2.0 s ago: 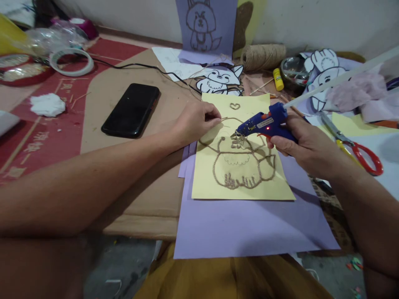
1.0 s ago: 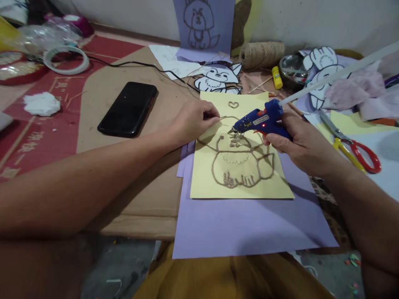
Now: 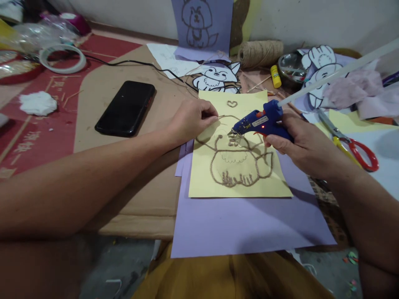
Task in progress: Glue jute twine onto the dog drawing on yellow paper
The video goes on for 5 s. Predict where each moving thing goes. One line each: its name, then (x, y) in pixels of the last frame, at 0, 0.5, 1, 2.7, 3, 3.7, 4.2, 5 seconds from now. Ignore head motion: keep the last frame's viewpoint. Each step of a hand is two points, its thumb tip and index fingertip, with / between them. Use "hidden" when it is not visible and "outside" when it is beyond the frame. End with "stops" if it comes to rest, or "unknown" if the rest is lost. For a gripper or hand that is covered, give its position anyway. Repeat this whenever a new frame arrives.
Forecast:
blue hot glue gun: (262, 120) (262, 121) (263, 121) hidden (285, 116) stops
loose strand of jute twine: (219, 117) (219, 117) (219, 117) (220, 118) (222, 123) (232, 122) (229, 128) (228, 129)
left hand: (214, 119)/(216, 121) (214, 120)/(216, 122) (215, 120)/(216, 121) (215, 119)/(218, 120) (218, 122)/(220, 125) (226, 122)/(229, 125) (225, 126)/(228, 130) (228, 128)/(227, 130)

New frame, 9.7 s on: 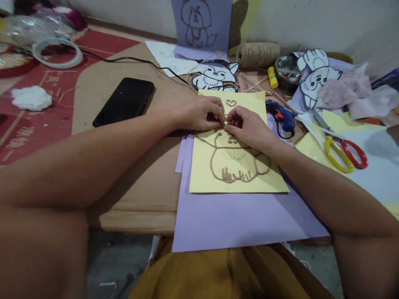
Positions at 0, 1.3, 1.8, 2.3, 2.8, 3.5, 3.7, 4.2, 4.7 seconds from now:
loose strand of jute twine: (224, 126) (223, 125) (224, 126) (223, 125) (219, 123) (202, 110) (203, 112) (215, 122) (217, 127)
left hand: (221, 126)/(222, 127) (221, 127)/(221, 127) (220, 127)/(221, 126) (219, 126)/(221, 126) (211, 120)/(212, 121) (187, 99)/(184, 99) (188, 111)/(186, 106) (208, 121)/(207, 122) (213, 127)/(213, 128)
right hand: (225, 129)/(228, 124) (237, 122)/(231, 129) (230, 130)/(228, 137) (229, 132)/(224, 135) (228, 132)/(223, 137) (225, 133)/(222, 134) (226, 133)/(222, 134) (228, 132)/(223, 131) (233, 129)/(228, 125)

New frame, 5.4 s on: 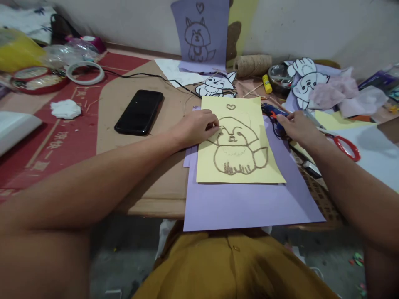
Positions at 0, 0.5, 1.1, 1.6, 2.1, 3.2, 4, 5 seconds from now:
blue hot glue gun: (277, 116) (303, 87) (269, 99) (262, 116) (255, 121) (252, 120) stops
left hand: (216, 128)/(216, 129) (217, 128)/(217, 130) (218, 125)/(220, 126) (224, 124)/(225, 125) (223, 122)/(224, 123) stops
right hand: (276, 119)/(284, 123) (297, 107)/(304, 104) (263, 127)/(263, 112) (261, 131)/(265, 129) (255, 134)/(250, 120) (253, 134)/(249, 124) (254, 134)/(253, 128) (251, 134)/(248, 124)

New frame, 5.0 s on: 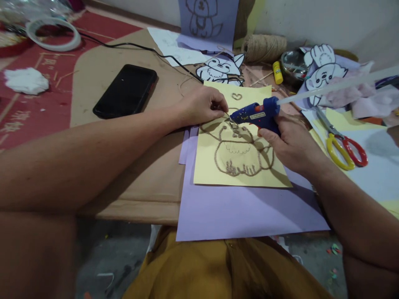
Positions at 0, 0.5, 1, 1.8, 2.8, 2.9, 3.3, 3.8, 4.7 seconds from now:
blue hot glue gun: (259, 113) (259, 113) (258, 113) (261, 113) (267, 113) (282, 106) (309, 95) (302, 107) (299, 114)
left hand: (223, 115)/(226, 114) (221, 114)/(227, 114) (223, 114)/(227, 114) (223, 114)/(227, 114) (224, 115)/(225, 114) (224, 115)/(226, 114) (224, 115)/(226, 115) (223, 118)/(224, 118) (215, 121)/(220, 122)
right hand: (259, 130)/(256, 118) (257, 130)/(254, 117) (258, 129)/(254, 119) (260, 130)/(258, 118) (262, 132)/(264, 126) unknown

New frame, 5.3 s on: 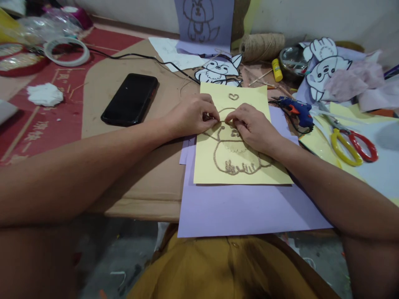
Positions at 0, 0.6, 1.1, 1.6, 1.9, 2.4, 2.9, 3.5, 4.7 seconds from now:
right hand: (235, 122)/(224, 125) (235, 122)/(222, 124) (236, 124)/(219, 124) (236, 124)/(219, 121) (242, 122)/(228, 118) (239, 126)/(225, 124) (237, 127)/(221, 121) (241, 124)/(226, 113) (231, 126)/(221, 122)

